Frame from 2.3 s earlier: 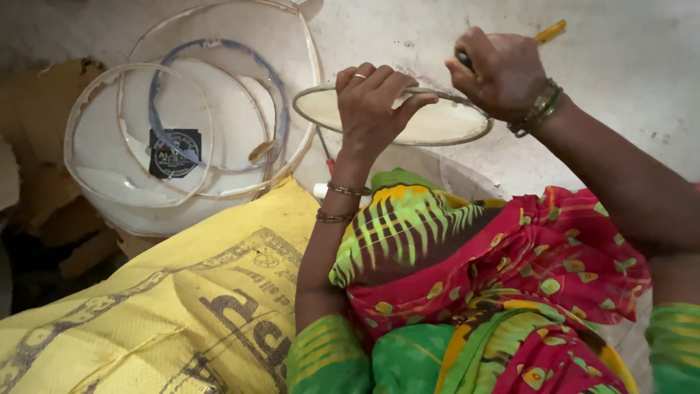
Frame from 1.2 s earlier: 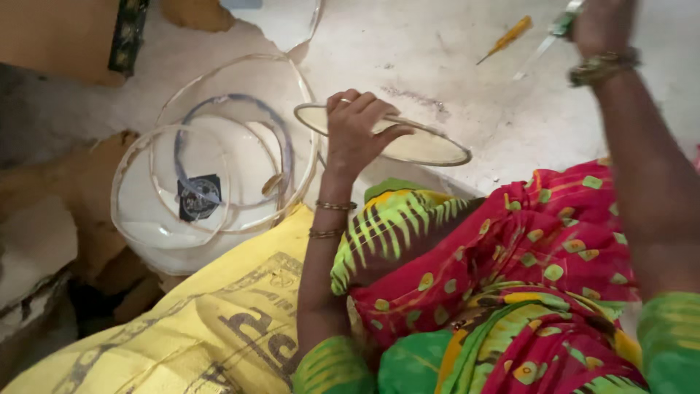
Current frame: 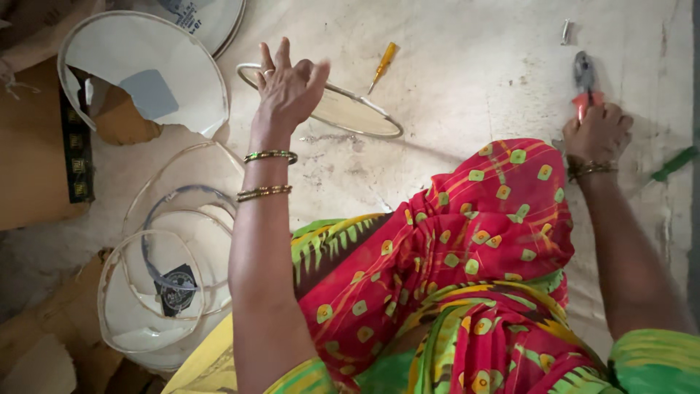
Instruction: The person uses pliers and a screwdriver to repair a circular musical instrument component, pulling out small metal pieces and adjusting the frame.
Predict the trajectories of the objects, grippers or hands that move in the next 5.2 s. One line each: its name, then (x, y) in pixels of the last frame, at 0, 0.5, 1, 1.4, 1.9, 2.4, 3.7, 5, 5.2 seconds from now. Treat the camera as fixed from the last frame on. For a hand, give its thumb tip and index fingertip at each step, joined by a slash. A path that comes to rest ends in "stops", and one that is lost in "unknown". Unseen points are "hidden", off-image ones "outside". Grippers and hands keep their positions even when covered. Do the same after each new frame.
cream drumhead with metal rim: (323, 102) (305, 112) (303, 103) (300, 97) (303, 105) (307, 106) (304, 108) (299, 108) (305, 106)
red-handled pliers: (587, 98) (517, 117) (385, 172) (367, 151) (367, 153) (373, 162) (364, 183) (361, 184) (369, 190)
thin metal rim strip: hidden hidden hidden hidden hidden hidden (333, 126) (307, 130) (310, 134)
left hand: (326, 72)/(317, 68) (287, 88)/(245, 77) (267, 97)/(262, 92) (275, 87)/(246, 82) (269, 90)/(228, 95) (264, 83)/(234, 90) (260, 90)/(255, 81) (241, 78)/(250, 83) (247, 79)/(240, 78)
right hand: (576, 119)/(595, 115) (507, 145)/(494, 124) (383, 179)/(366, 173) (372, 157)/(351, 154) (371, 156)/(357, 160) (376, 169)/(356, 170) (367, 195)/(351, 188) (360, 191)/(343, 187) (369, 202)/(352, 198)

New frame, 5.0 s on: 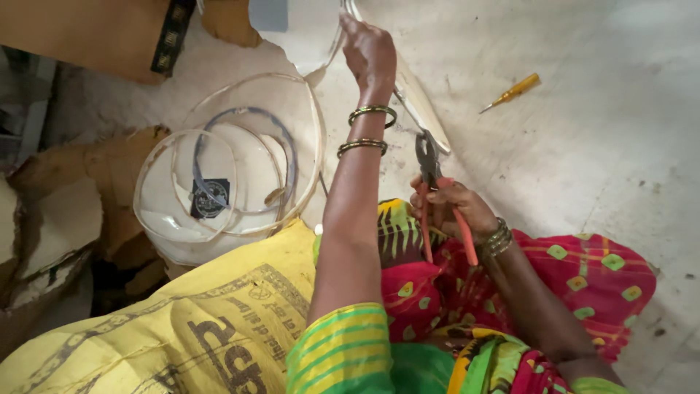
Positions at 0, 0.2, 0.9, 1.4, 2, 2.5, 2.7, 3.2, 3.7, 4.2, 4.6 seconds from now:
cream drumhead with metal rim: (399, 77) (403, 76) (392, 69) (403, 56) (392, 53) (392, 47) (393, 46) (424, 70) (449, 73) (427, 74) (444, 94)
red-handled pliers: (436, 189) (441, 199) (434, 195) (437, 188) (425, 202) (437, 190) (439, 191) (467, 200) (464, 196) (456, 223) (557, 200)
thin metal rim strip: (409, 109) (409, 115) (409, 131) (409, 142) (406, 152) (412, 155) (414, 156) (421, 174) (433, 155) (417, 215) (566, 187)
left hand: (358, 20)/(363, 29) (360, 22)/(353, 18) (389, 56)/(378, 49) (411, 38)/(389, 23) (399, 41)/(374, 27) (399, 56)/(386, 36) (402, 58)/(390, 37) (434, 64)/(428, 56) (452, 38)/(427, 11) (376, 2)/(369, 20) (468, 86)/(451, 75)
right hand: (432, 196)/(415, 184) (435, 211)/(418, 198) (422, 209)/(405, 181) (426, 185)/(413, 186) (415, 216)/(395, 199) (431, 206)/(409, 178) (435, 208)/(412, 180) (454, 210)/(438, 191) (459, 191)/(442, 194) (440, 229)/(427, 221) (544, 207)/(541, 192)

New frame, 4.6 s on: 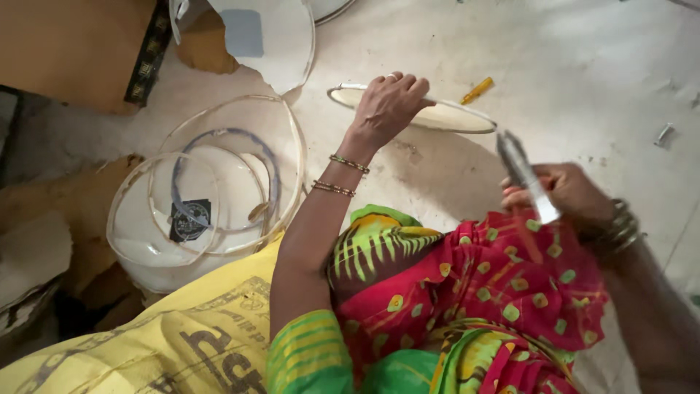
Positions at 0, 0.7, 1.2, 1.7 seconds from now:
cream drumhead with metal rim: (413, 109) (428, 138) (428, 137) (438, 132)
red-handled pliers: (525, 195) (571, 115) (531, 109) (554, 117)
thin metal rim strip: (530, 183) (555, 90) (487, 85) (493, 120)
left hand: (434, 101)/(418, 93) (434, 107)/(412, 112) (426, 100)/(408, 103) (445, 105)/(433, 103)
right hand: (514, 202)/(510, 190) (549, 135)/(553, 129) (529, 114)/(520, 91) (535, 123)/(540, 106)

